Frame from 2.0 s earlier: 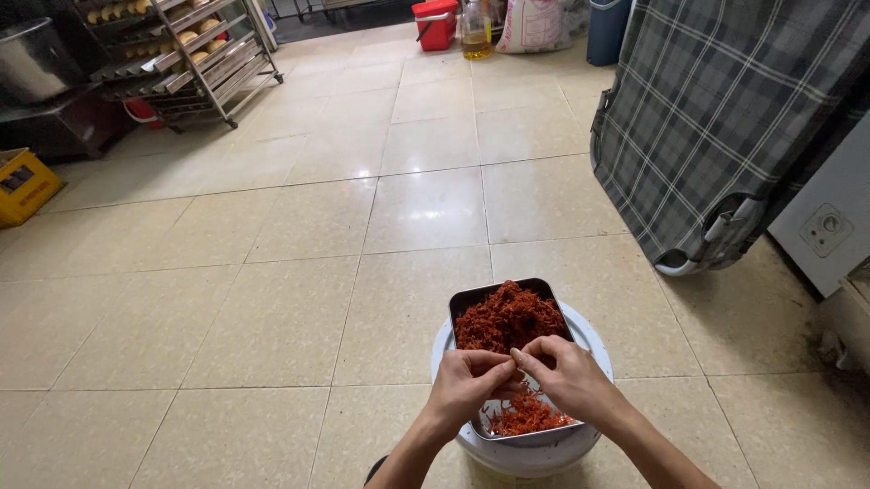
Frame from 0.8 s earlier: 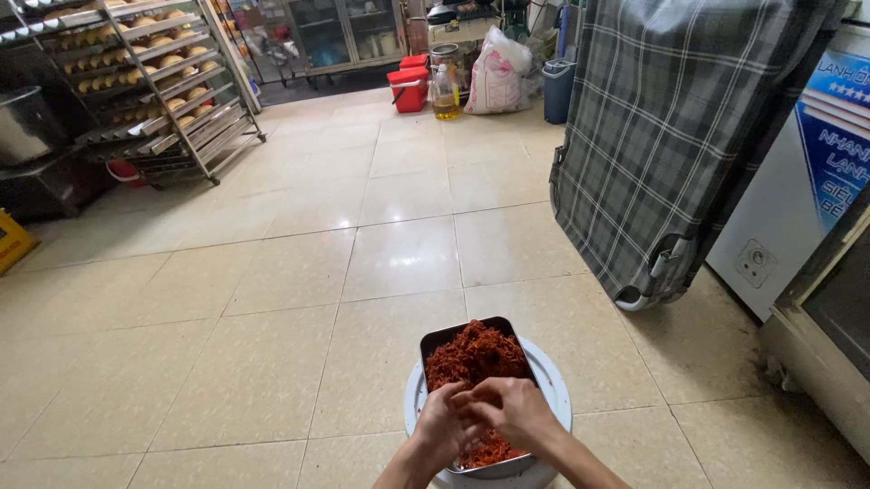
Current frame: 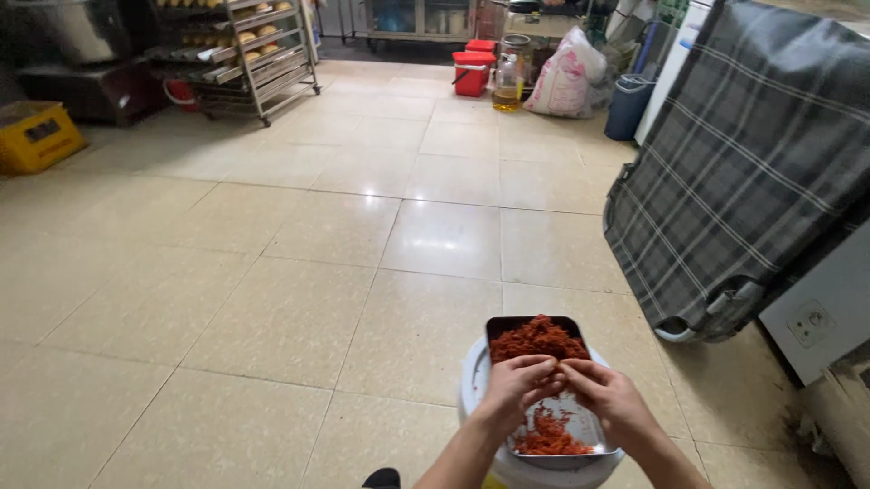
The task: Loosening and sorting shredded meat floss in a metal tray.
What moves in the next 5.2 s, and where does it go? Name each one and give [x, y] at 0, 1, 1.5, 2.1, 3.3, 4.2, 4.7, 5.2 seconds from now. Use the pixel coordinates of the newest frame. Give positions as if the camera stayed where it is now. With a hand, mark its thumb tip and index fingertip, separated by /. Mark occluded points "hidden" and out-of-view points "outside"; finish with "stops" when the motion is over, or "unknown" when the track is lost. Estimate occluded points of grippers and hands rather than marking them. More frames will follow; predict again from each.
small clump of red meat floss: [559, 369] [551, 371] [562, 354] [576, 361] [584, 364] [576, 365] [571, 358] [578, 361]
left hand: [547, 361]/[553, 359] [546, 360]/[554, 356] [548, 348]/[552, 342] [569, 365]/[568, 348] [569, 366]/[575, 365] [564, 367]/[568, 355] [556, 358]/[556, 344] [567, 364]/[566, 348]
right hand: [571, 370]/[561, 366] [565, 359]/[560, 368] [577, 349]/[566, 357] [584, 357]/[580, 362] [599, 344]/[591, 355] [588, 366]/[582, 367] [599, 354]/[591, 359] [592, 355]/[588, 365]

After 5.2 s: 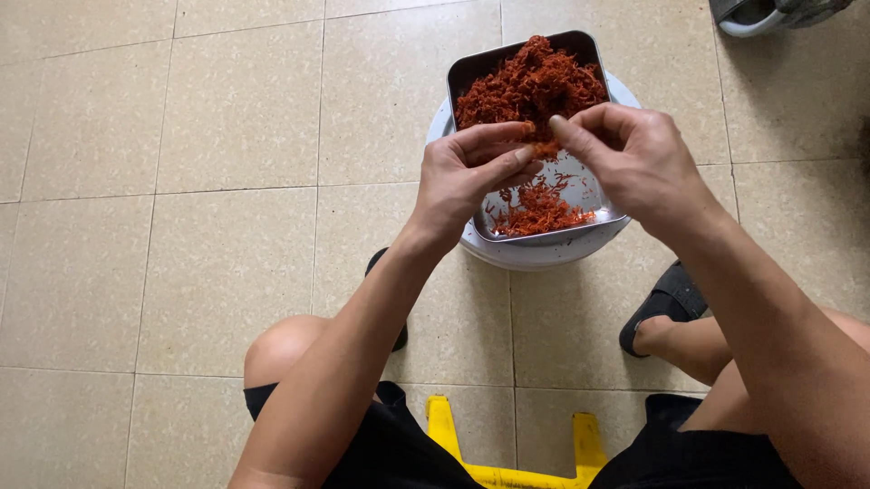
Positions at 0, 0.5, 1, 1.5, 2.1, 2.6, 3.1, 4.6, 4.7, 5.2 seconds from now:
small clump of red meat floss: [542, 144] [540, 143] [540, 141] [538, 143] [533, 147] [541, 143] [534, 143] [511, 180] [507, 178] [535, 160]
left hand: [523, 151]/[528, 127] [518, 152]/[527, 126] [511, 147]/[518, 121] [515, 148]/[519, 120] [517, 149]/[521, 123] [522, 150]/[525, 118] [520, 146]/[523, 115] [484, 145]/[532, 154] [487, 148]/[529, 147] [514, 163]/[535, 147]
right hand: [560, 132]/[560, 145] [553, 140]/[553, 147] [560, 133]/[550, 136] [554, 138]/[550, 137] [548, 154]/[553, 147] [556, 132]/[549, 142] [545, 140]/[545, 145] [547, 157]/[545, 150] [530, 186]/[529, 168] [546, 144]/[550, 149]

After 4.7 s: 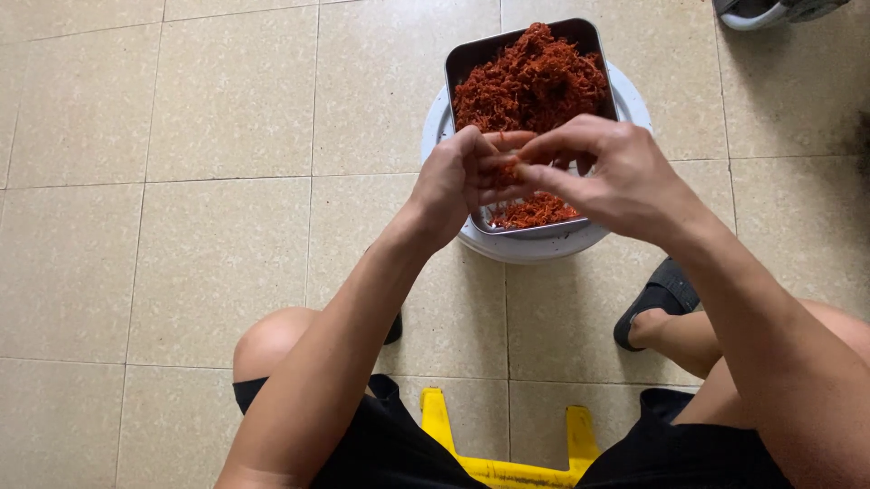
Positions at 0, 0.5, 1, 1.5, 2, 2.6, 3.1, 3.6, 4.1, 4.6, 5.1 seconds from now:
small clump of red meat floss: [507, 171] [536, 153] [532, 148] [538, 145] [535, 142] [542, 141] [541, 139] [537, 138] [530, 143] [538, 141] [535, 136]
left hand: [487, 141]/[530, 140] [514, 157]/[536, 140] [514, 153]/[522, 119] [523, 151]/[532, 139] [517, 143]/[529, 134] [527, 147]/[535, 138] [524, 144]/[534, 135] [519, 145]/[531, 138] [523, 151]/[527, 141] [529, 148]/[538, 144] [516, 142]/[521, 137]
right hand: [530, 180]/[529, 162] [548, 137]/[551, 142] [544, 144]/[546, 146] [548, 137]/[548, 145] [546, 132]/[546, 143] [550, 127]/[544, 146] [547, 126]/[543, 145] [543, 131]/[540, 143] [536, 136]/[536, 149] [544, 131]/[543, 145] [561, 115]/[550, 132]

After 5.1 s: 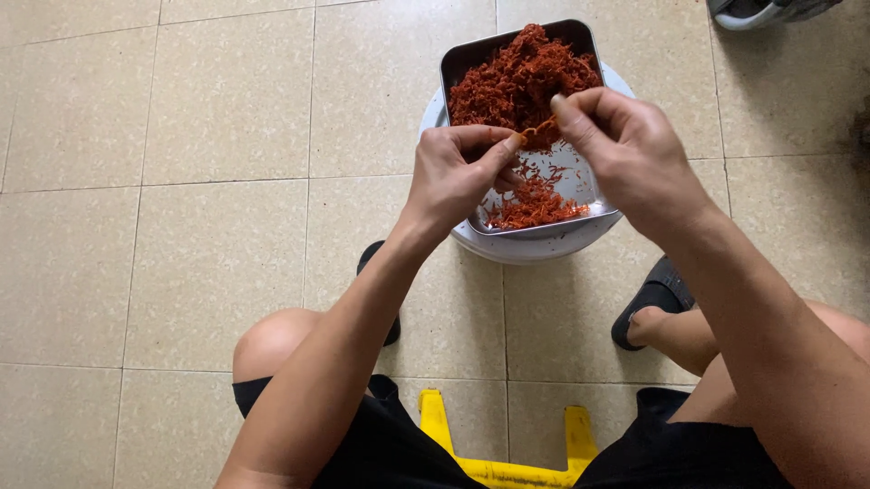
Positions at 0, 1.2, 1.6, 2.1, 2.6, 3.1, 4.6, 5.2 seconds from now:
left hand: [515, 141]/[520, 135] [515, 144]/[524, 145] [507, 121]/[531, 154] [522, 143]/[533, 142] [515, 143]/[522, 135] [515, 146]/[525, 144] [507, 154]/[522, 113] [516, 148]/[524, 130]
right hand: [560, 113]/[549, 130] [556, 128]/[548, 116] [545, 136]/[541, 131] [542, 128]/[544, 138] [568, 116]/[560, 127] [568, 116]/[564, 129] [550, 148]/[547, 138] [554, 140]/[555, 133]

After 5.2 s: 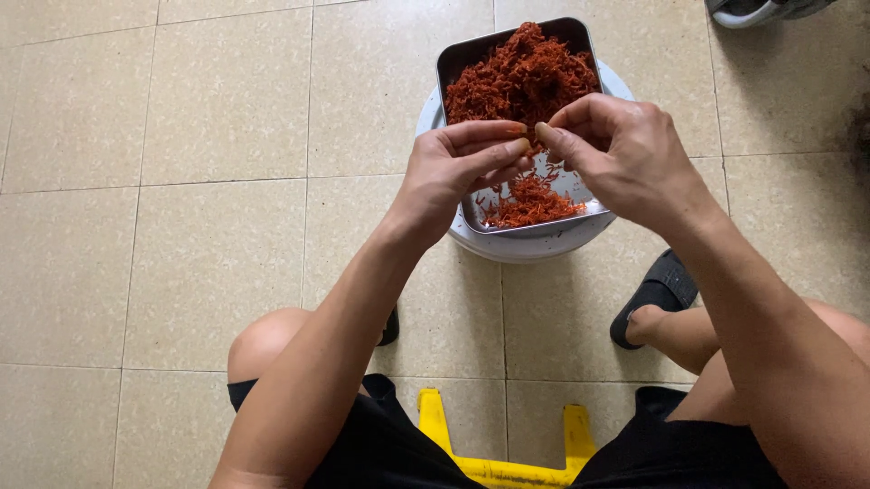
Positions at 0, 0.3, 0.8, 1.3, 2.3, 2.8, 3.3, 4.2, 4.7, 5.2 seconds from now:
small clump of red meat floss: [531, 141] [524, 141] [538, 141] [530, 137] [521, 132] [537, 132] [533, 125] [534, 122] [527, 152] [539, 171]
left hand: [511, 145]/[520, 128] [507, 140]/[513, 122] [524, 147]/[540, 138] [520, 147]/[534, 134] [510, 134]/[518, 129] [515, 134]/[524, 116] [519, 140]/[525, 116] [515, 142]/[527, 119] [523, 149]/[517, 155] [533, 174]/[521, 187]
right hand: [550, 137]/[552, 130] [541, 147]/[541, 133] [545, 130]/[549, 140] [533, 130]/[535, 149] [545, 129]/[543, 138] [554, 125]/[549, 136] [545, 127]/[548, 135] [540, 130]/[539, 136] [558, 179]/[549, 164] [557, 162]/[558, 146]

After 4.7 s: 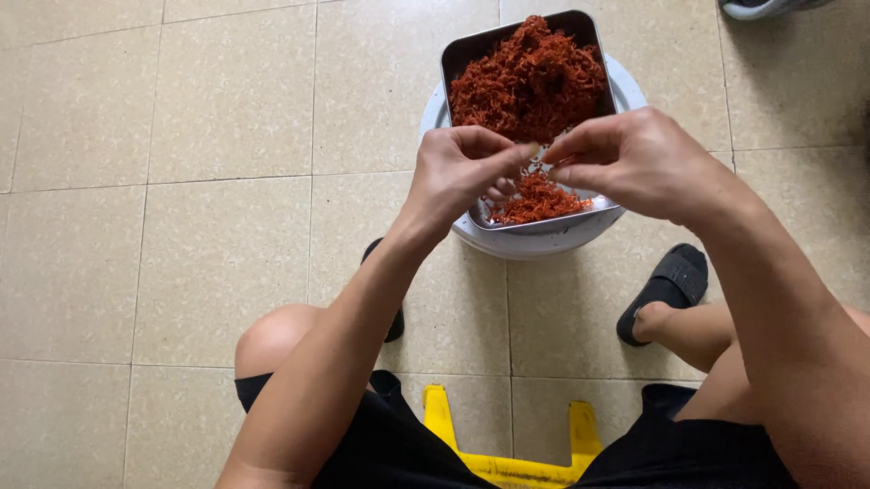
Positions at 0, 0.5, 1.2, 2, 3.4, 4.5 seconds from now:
small clump of red meat floss: [530, 151] [542, 170] [499, 184] [536, 146] [535, 155] [539, 148]
left hand: [525, 148]/[520, 154] [535, 173]/[524, 186] [476, 107]/[523, 128] [515, 141]/[534, 133] [521, 157]/[530, 154] [520, 149]/[531, 157]
right hand: [561, 178]/[552, 163] [560, 161]/[561, 145] [543, 163]/[540, 151] [545, 140]/[544, 139] [542, 140]/[546, 135] [545, 131]/[548, 139]

